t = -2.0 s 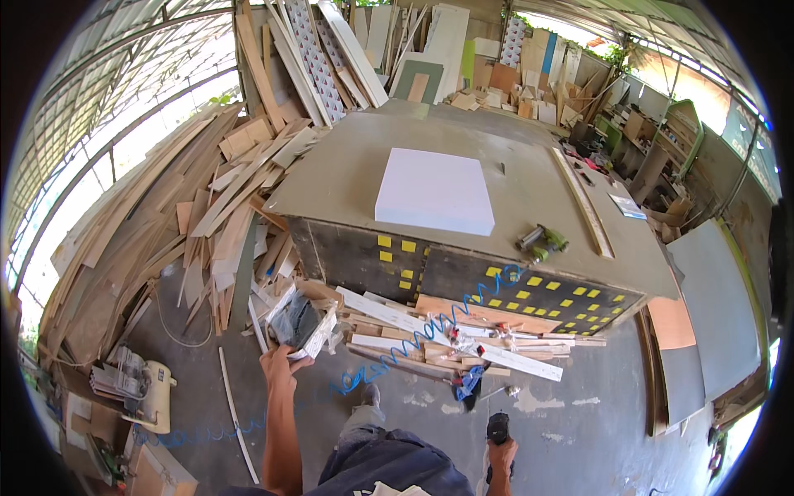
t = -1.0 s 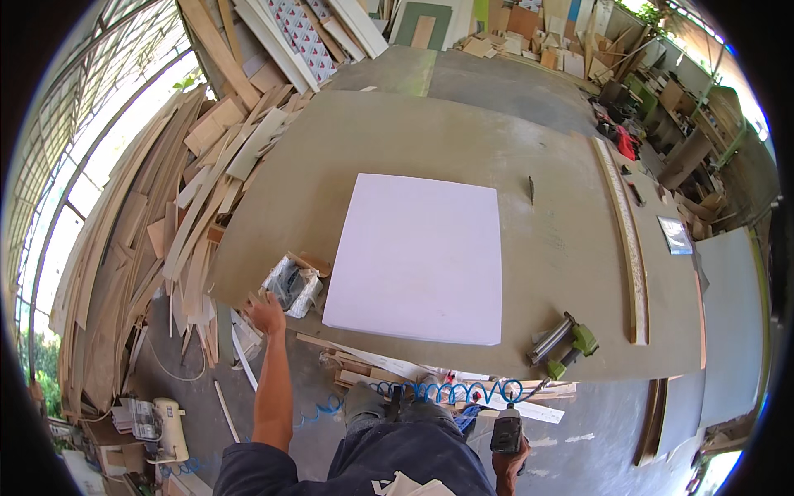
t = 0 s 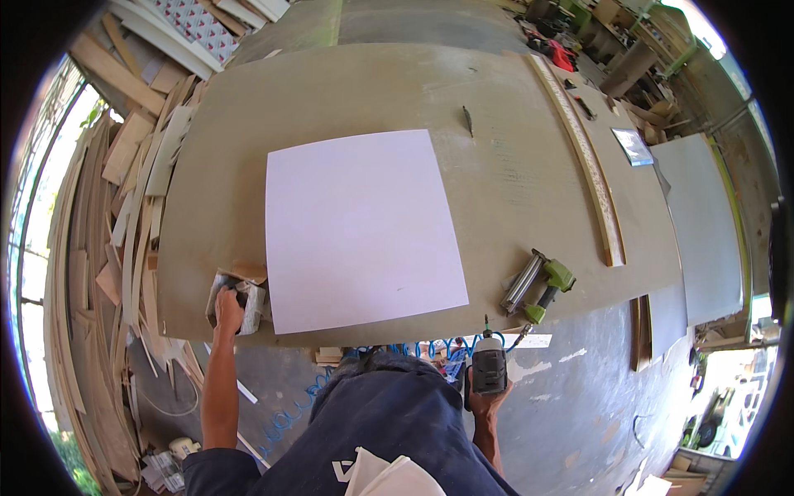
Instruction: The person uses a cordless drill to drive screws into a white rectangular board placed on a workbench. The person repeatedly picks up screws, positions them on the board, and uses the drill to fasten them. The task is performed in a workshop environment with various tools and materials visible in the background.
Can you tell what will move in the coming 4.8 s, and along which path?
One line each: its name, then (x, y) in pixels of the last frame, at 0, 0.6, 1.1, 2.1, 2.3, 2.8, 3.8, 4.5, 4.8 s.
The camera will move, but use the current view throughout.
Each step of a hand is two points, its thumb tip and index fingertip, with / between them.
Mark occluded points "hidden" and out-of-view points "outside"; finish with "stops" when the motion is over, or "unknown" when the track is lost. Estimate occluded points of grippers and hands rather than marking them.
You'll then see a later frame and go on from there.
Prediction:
black cordless drill: (488, 367) (488, 368) (500, 363) (492, 357) (477, 364) (473, 366) (491, 332) (486, 309) (485, 308)
handful of small screws: hidden hidden (267, 266) (368, 261) stops
small metal screw: hidden hidden hidden hidden (401, 300) (427, 321) (455, 313) (456, 305) (455, 306)
left hand: (233, 302)/(234, 292) (232, 294)/(234, 288) (264, 260)/(263, 255) (347, 257)/(340, 244) (412, 295)/(416, 287) (429, 319)/(433, 314) (452, 317)/(448, 309) (458, 325)/(447, 317) (458, 329)/(449, 319)
right hand: (470, 370)/(478, 370) (471, 371)/(480, 368) (479, 365)/(486, 367) (471, 364)/(480, 359) (470, 382)/(472, 362) (473, 388)/(470, 353) (492, 351)/(496, 339) (489, 331)/(497, 317) (489, 329)/(497, 315)

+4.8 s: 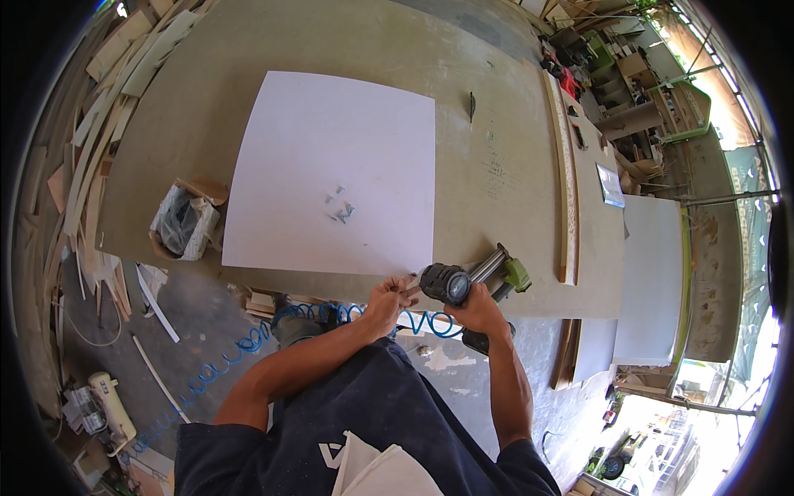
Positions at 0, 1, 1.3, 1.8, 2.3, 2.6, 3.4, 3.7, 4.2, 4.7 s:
black cordless drill: (445, 285) (439, 267) (439, 270) (440, 271) (440, 275) (440, 275) (439, 276) (470, 287) (453, 341) (437, 338)
left hand: (410, 301)/(403, 288) (401, 277)/(405, 269) (403, 278)/(407, 270) (402, 277)/(407, 270) (401, 278)/(407, 271) (401, 278)/(408, 272) (401, 278)/(409, 272) (397, 283)/(404, 275) (355, 240)/(359, 228) (329, 219)/(341, 211)
right hand: (446, 307)/(455, 295) (447, 292)/(448, 285) (448, 292)/(451, 287) (447, 295)/(447, 285) (447, 296)/(445, 284) (448, 298)/(447, 286) (450, 299)/(450, 287) (465, 313)/(473, 295) (440, 363)/(449, 352) (426, 359)/(434, 349)

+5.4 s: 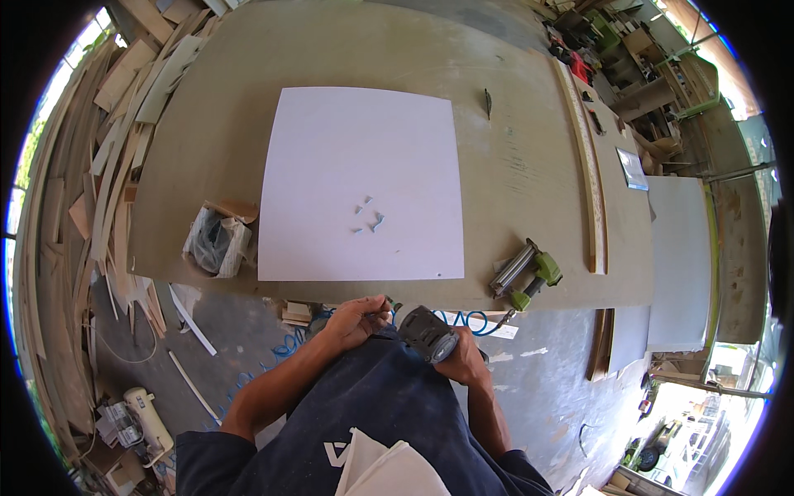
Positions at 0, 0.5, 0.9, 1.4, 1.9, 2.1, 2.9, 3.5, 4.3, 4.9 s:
black cordless drill: (428, 335) (415, 328) (411, 305) (403, 288) (406, 285) stops
small metal screw: (385, 308) (374, 302) (376, 289) (373, 280) stops
left hand: (376, 297)/(381, 299) (368, 293)/(375, 297) (370, 286)/(379, 288) (380, 287)/(383, 283) (378, 287)/(382, 286) (372, 287)/(369, 273) (372, 286)/(373, 269) stops
right hand: (430, 353)/(427, 336) (421, 344)/(414, 324) (418, 327)/(423, 309) (410, 309)/(414, 299) (411, 306)/(414, 296) (409, 299)/(413, 289) (411, 298)/(411, 287) (414, 298)/(416, 288) stops

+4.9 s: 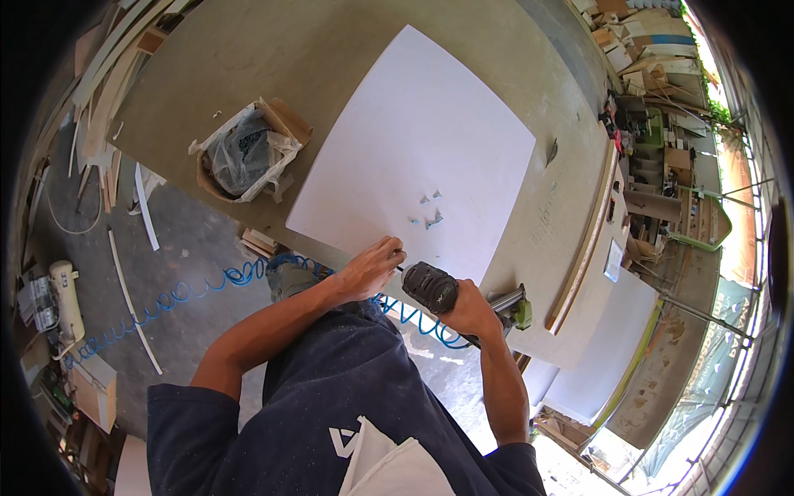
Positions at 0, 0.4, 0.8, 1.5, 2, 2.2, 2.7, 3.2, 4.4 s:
black cordless drill: (431, 288) (430, 286) (430, 285) (456, 318) (439, 343) (436, 345) (434, 333) (385, 319) (354, 273)
small metal screw: hidden hidden hidden hidden hidden hidden (387, 219) (349, 271) (325, 248)
left hand: (393, 274)/(404, 260) (393, 273)/(404, 260) (394, 273)/(403, 264) (386, 274)/(393, 269) (416, 212)/(415, 211) (410, 216)/(409, 217) (392, 231)/(394, 228) (340, 256)/(347, 265) (317, 244)/(328, 243)
right hand: (436, 307)/(436, 299) (433, 305)/(436, 297) (433, 304)/(436, 294) (441, 338)/(449, 324) (422, 360)/(432, 344) (420, 359)/(431, 344) (419, 352)/(428, 335) (391, 336)/(389, 304) (366, 299)/(362, 278)

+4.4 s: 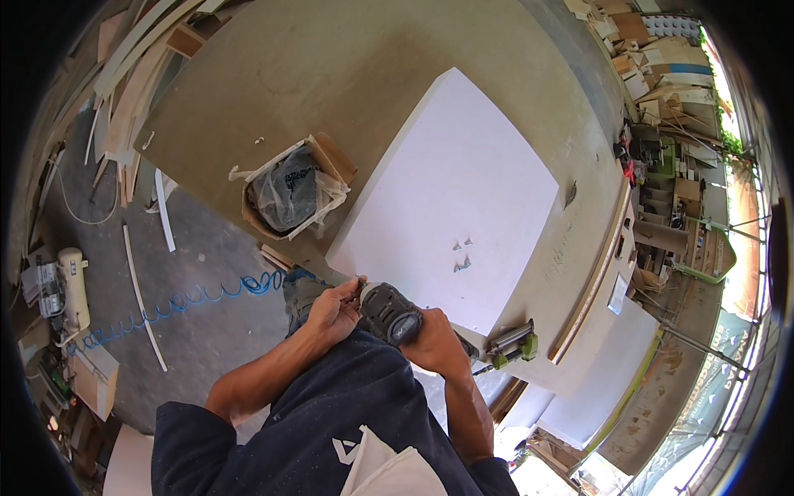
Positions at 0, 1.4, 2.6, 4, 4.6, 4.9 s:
black cordless drill: (391, 314) (391, 310) (390, 312) (484, 359) (457, 392) (457, 397)
small metal screw: (360, 283) (337, 276) (338, 279) (353, 273) stops
left hand: (352, 278)/(362, 278) (349, 272)/(341, 287) (350, 278)/(340, 291) (331, 258)/(323, 238) (434, 252)/(444, 246) (424, 240)/(437, 236)
right hand: (401, 338)/(397, 318) (399, 334)/(397, 311) (396, 337)/(393, 313) (459, 367)/(466, 366) (444, 397)/(449, 393) (448, 403)/(452, 396)

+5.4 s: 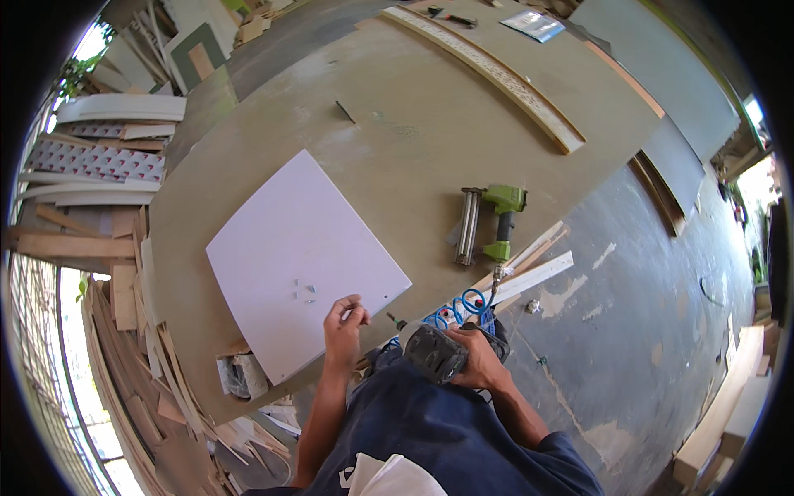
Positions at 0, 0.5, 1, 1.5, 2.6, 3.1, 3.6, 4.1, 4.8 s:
black cordless drill: (435, 353) (436, 331) (425, 348) (429, 345) (376, 244) (381, 243) stops
small metal screw: (349, 312) (361, 322) (379, 331) (380, 336) (371, 269) stops
left hand: (358, 309)/(357, 298) (360, 322)/(363, 317) (371, 328)/(376, 322) (379, 328)/(384, 327) (383, 261)/(383, 258) stops
right hand: (446, 367)/(437, 334) (450, 351)/(436, 324) (448, 363)/(429, 335) (454, 358)/(433, 332) (409, 256)/(412, 250) (413, 255)/(417, 250) stops

